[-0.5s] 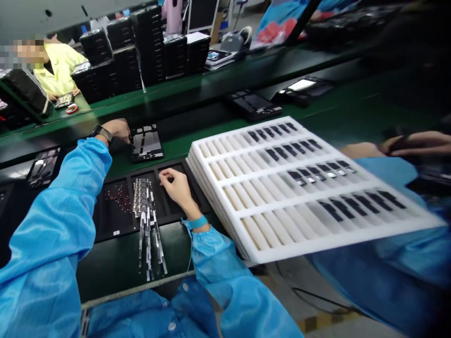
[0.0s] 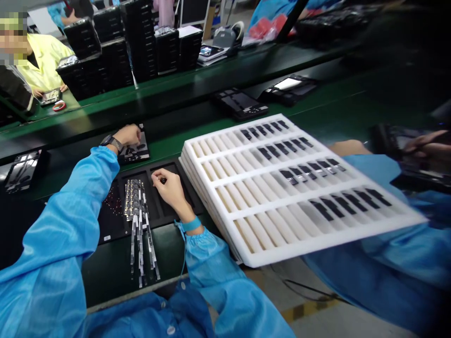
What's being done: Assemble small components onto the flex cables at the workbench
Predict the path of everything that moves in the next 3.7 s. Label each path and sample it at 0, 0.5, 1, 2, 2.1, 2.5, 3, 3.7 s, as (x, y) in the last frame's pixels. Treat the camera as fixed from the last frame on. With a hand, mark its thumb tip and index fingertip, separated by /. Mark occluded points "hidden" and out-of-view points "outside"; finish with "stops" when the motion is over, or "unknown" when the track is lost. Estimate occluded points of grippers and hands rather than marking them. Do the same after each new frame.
flex cable with small circuit board: (131, 149) (107, 158) stops
bunch of black-and-white flex cables: (131, 210) (131, 210) (135, 210) (44, 279) (0, 303) (89, 268) (93, 270) (54, 306)
left hand: (138, 148)/(139, 144) (129, 192)/(128, 185) (140, 194)/(139, 181) (40, 240)/(42, 238) outside (102, 262)/(98, 265) (120, 263)/(121, 262) (56, 277)/(54, 259)
right hand: (153, 177)/(151, 179) (153, 180)/(154, 176) (152, 184)/(151, 179) (153, 186)/(150, 183) (153, 186)/(150, 183) (153, 185)/(150, 182) (153, 182)/(156, 178) (131, 196)/(141, 196)

